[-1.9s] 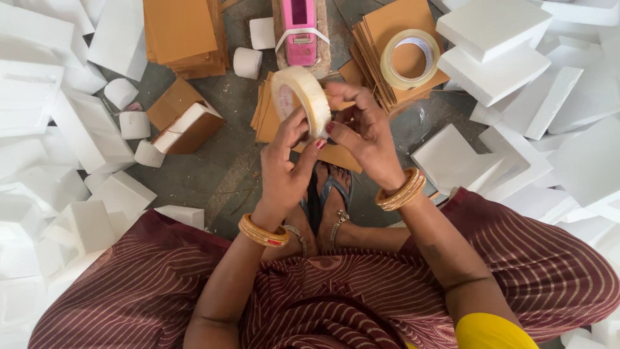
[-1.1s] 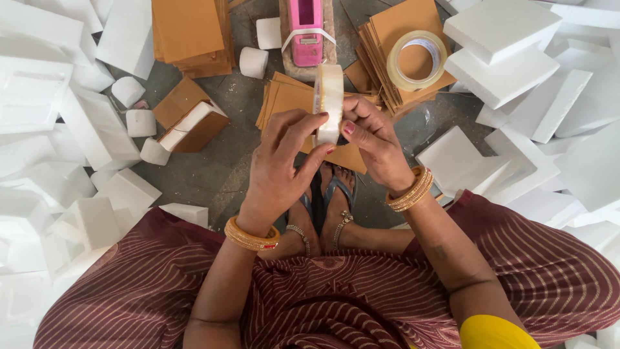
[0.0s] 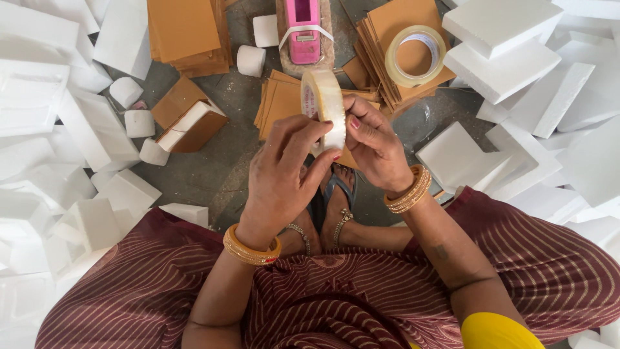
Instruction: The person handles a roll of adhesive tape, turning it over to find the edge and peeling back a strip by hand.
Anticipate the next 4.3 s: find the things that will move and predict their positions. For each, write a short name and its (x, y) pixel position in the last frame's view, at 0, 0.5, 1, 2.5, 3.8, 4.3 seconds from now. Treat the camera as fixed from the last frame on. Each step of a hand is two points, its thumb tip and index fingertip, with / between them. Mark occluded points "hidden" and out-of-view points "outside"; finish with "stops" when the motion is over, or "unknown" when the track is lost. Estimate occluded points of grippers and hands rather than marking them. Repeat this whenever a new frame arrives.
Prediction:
clear adhesive tape roll: (324, 110) (322, 111) (329, 100) (329, 100) (338, 80) (352, 73)
left hand: (338, 154)/(326, 125) (338, 154)/(326, 126) (330, 148)/(328, 144) (312, 142)/(293, 140) (321, 126)/(310, 116) (327, 116)/(320, 107)
right hand: (354, 119)/(331, 109) (352, 118)/(331, 110) (345, 122)/(334, 109) (328, 136)/(328, 117) (335, 117)/(335, 101) (352, 103)/(350, 84)

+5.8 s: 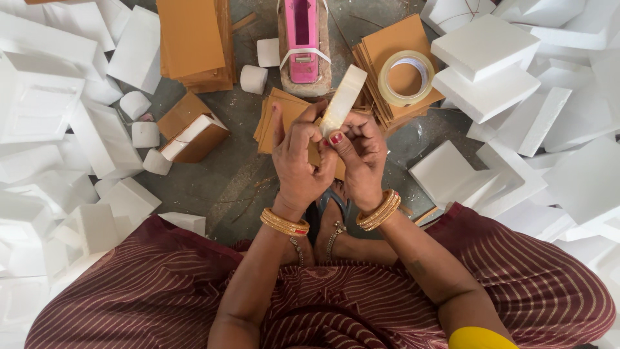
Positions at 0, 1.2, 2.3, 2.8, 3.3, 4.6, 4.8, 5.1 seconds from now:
clear adhesive tape roll: (343, 100) (351, 102) (350, 104) (354, 104) (352, 105) (337, 128) (337, 139) (351, 148)
left hand: (326, 138)/(315, 138) (324, 130)/(315, 126) (326, 132)/(315, 129) (333, 141)/(329, 140) (320, 142)/(314, 140) (244, 121)/(238, 95) (247, 134)/(241, 107) (242, 146)/(236, 125)
right hand: (334, 134)/(337, 118) (335, 133)/(342, 118) (340, 127)/(340, 90) (343, 124)/(344, 93) (343, 144)/(341, 83) (354, 169)/(316, 137) (365, 172)/(321, 153) (422, 154)/(349, 163)

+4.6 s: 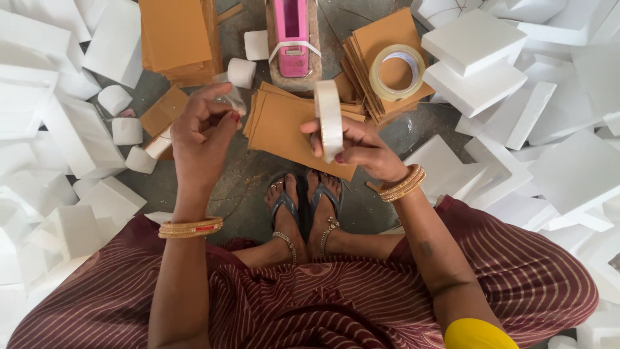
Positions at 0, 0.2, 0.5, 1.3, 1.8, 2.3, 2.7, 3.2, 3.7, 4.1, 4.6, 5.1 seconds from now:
clear adhesive tape roll: (328, 120) (328, 131) (343, 139) (354, 118) (358, 114) (363, 111) (368, 107) (370, 104) (362, 114) (374, 108) (364, 112) (377, 105)
left hand: (233, 114)/(227, 88) (236, 129)/(229, 101) (230, 141)/(224, 120) (227, 153)/(223, 126) (314, 147)/(296, 126) (359, 160)/(359, 135) (353, 151)/(362, 132) (355, 139)/(352, 132) (351, 159)/(351, 155) (342, 168)/(344, 163) (349, 148)/(359, 139) (351, 168)/(352, 164)
right hand: (346, 161)/(307, 130) (357, 164)/(313, 146) (414, 144)/(341, 155) (456, 115)/(329, 108) (430, 99)/(331, 92) (403, 96)/(344, 81) (404, 93)/(346, 76) (397, 94)/(351, 74) (392, 88)/(346, 84) (412, 76)/(361, 80) (396, 86)/(346, 86) (423, 73)/(360, 73)

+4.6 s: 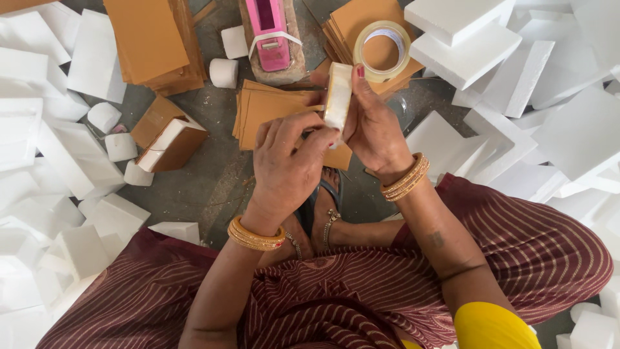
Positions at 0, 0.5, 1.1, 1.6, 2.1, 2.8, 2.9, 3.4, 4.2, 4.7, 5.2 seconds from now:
clear adhesive tape roll: (337, 102) (348, 93) (325, 111) (339, 103) (343, 94) (328, 113) (327, 113) (342, 105) (222, 149) (315, 179) (282, 133)
left hand: (326, 142)/(334, 131) (329, 162)/(328, 159) (316, 154)/(317, 150) (333, 180)/(330, 177) (320, 174)/(317, 173) (315, 167)/(314, 165) (321, 171)/(315, 170) (329, 163)/(329, 161) (193, 99)/(200, 89) (263, 132)/(269, 137) (290, 125)/(265, 108)
right hand: (367, 70)/(317, 76) (390, 53)/(328, 61) (336, 99)/(298, 91) (362, 68)/(317, 75) (391, 53)/(319, 67) (343, 84)/(302, 100) (344, 83)/(303, 99) (353, 89)/(328, 94) (324, 122)/(313, 116) (328, 160)/(303, 147) (301, 154)/(293, 156)

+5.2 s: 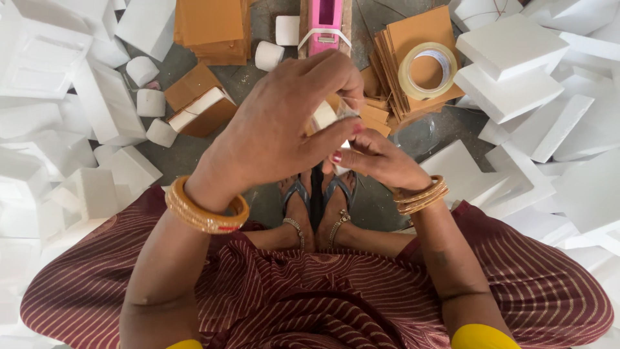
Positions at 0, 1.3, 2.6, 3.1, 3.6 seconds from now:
clear adhesive tape roll: (334, 131) (324, 117) (316, 159) (306, 120) (300, 147)
left hand: (360, 124)/(345, 102) (285, 33)/(278, 33) (359, 80)/(351, 82) unknown
right hand: (337, 156)/(327, 156) (320, 167)/(315, 150) (320, 162)/(315, 148) (308, 163)/(304, 149) (300, 170)/(291, 154)

